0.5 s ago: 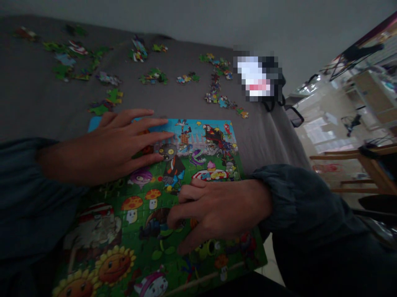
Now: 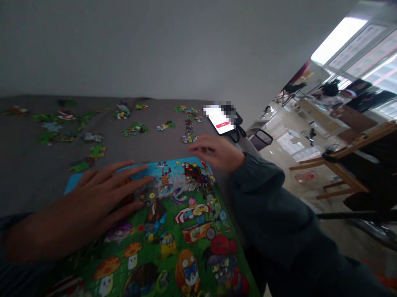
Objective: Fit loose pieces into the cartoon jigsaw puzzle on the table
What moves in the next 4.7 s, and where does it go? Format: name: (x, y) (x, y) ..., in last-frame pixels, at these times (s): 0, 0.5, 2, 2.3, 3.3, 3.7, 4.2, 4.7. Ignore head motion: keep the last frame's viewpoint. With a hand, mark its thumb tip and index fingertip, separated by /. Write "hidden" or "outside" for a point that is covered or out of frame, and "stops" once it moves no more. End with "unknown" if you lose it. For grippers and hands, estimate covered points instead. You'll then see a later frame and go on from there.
green and orange puzzle piece: (213, 152) (214, 150) (178, 237) (180, 233) hidden hidden hidden hidden
grey and white patterned puzzle piece: (185, 139) (185, 139) (185, 139) (185, 139) (185, 139) (188, 142) (189, 173) (209, 216)
left hand: (136, 201)/(155, 181) (136, 197)/(150, 180) (150, 258)/(171, 204) (152, 257)/(170, 198) (147, 232)/(168, 208) (145, 227)/(164, 201) (144, 212)/(162, 197) (146, 209)/(161, 199)
right hand: (194, 153)/(187, 152) (212, 150)/(213, 145) (180, 246)/(178, 238) (184, 246)/(182, 228) (203, 142)/(200, 130) (186, 146)/(185, 140) (192, 175)/(190, 174) (215, 235)/(211, 221)

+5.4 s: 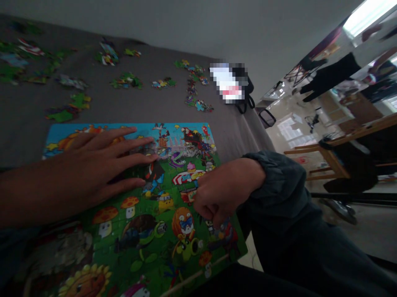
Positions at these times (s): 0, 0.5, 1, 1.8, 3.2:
small bunch of blue and multicolored puzzle pieces: (202, 106) (202, 106) (202, 106) (202, 106) (162, 147)
left hand: (139, 166)/(151, 160) (143, 176)/(152, 159) (137, 179)/(152, 161) (142, 178)/(157, 163) (149, 157)/(154, 137)
right hand: (215, 238)/(217, 220) (209, 233)/(215, 217) (207, 267)/(220, 224) (190, 175)/(194, 164) (161, 152)/(172, 139)

